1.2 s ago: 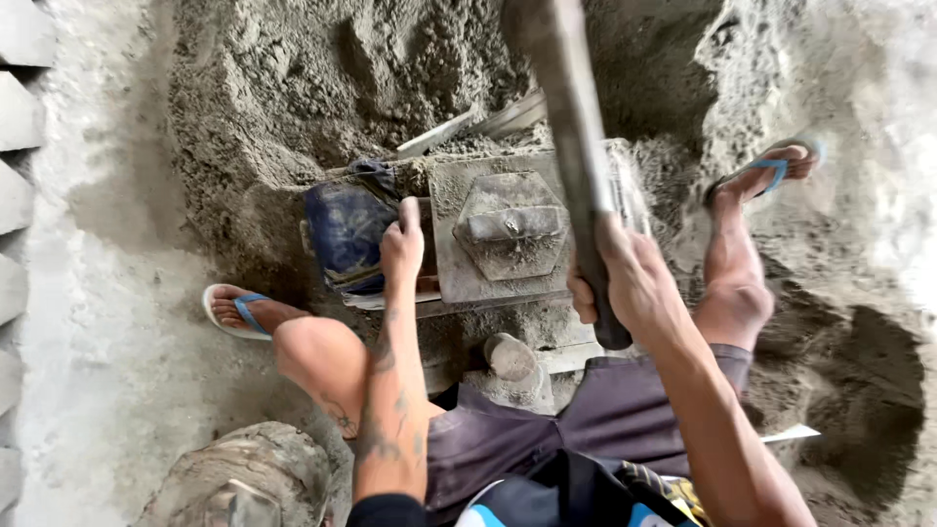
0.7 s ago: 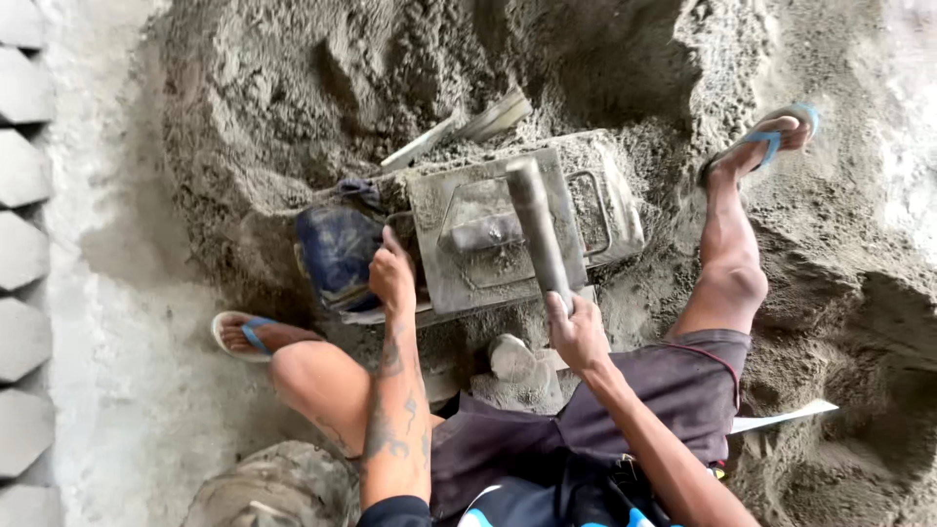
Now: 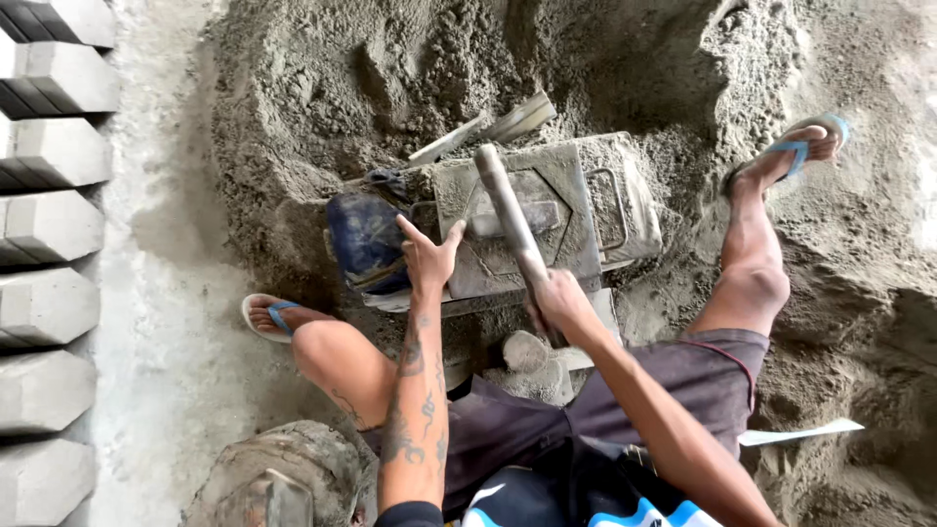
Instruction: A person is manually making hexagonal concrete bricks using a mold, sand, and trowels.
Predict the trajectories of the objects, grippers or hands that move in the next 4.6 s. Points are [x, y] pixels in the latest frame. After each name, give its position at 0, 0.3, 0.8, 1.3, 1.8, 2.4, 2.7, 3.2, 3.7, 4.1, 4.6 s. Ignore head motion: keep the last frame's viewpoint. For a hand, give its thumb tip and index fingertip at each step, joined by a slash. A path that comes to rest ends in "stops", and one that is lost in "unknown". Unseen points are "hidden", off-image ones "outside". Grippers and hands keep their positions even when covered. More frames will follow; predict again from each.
metal pipe: [521, 242] [561, 248] [651, 206] [639, 191] [640, 202] stops
square metal mold with side handles: [515, 222] [515, 222] [515, 222] [515, 222] [529, 279] [537, 347] [540, 351] [541, 351] [533, 386] [525, 347] [521, 338]
hexagonal press plate with handle: [512, 220] [512, 220] [512, 220] [512, 220] [532, 283] [537, 344] [539, 344] [541, 342] [540, 352] [540, 352] [535, 344]
left hand: [464, 221]/[399, 217] [460, 228]/[399, 222] [455, 228]/[404, 219] [434, 200]/[409, 223] [428, 284]/[440, 310] [433, 328]/[442, 360] [433, 336]/[443, 362] [434, 338]/[443, 369] [441, 356]/[455, 372] [452, 320]/[445, 336] [548, 367]/[533, 327]
right hand: [525, 261]/[530, 307] [570, 259]/[565, 306] [649, 227]/[639, 259] [626, 191]/[637, 187] [600, 222]/[593, 226] [618, 288]/[617, 298] [618, 285]/[619, 296] [613, 287]/[616, 308] [586, 304]/[592, 323] [588, 303]/[601, 302] [552, 366]/[538, 329]

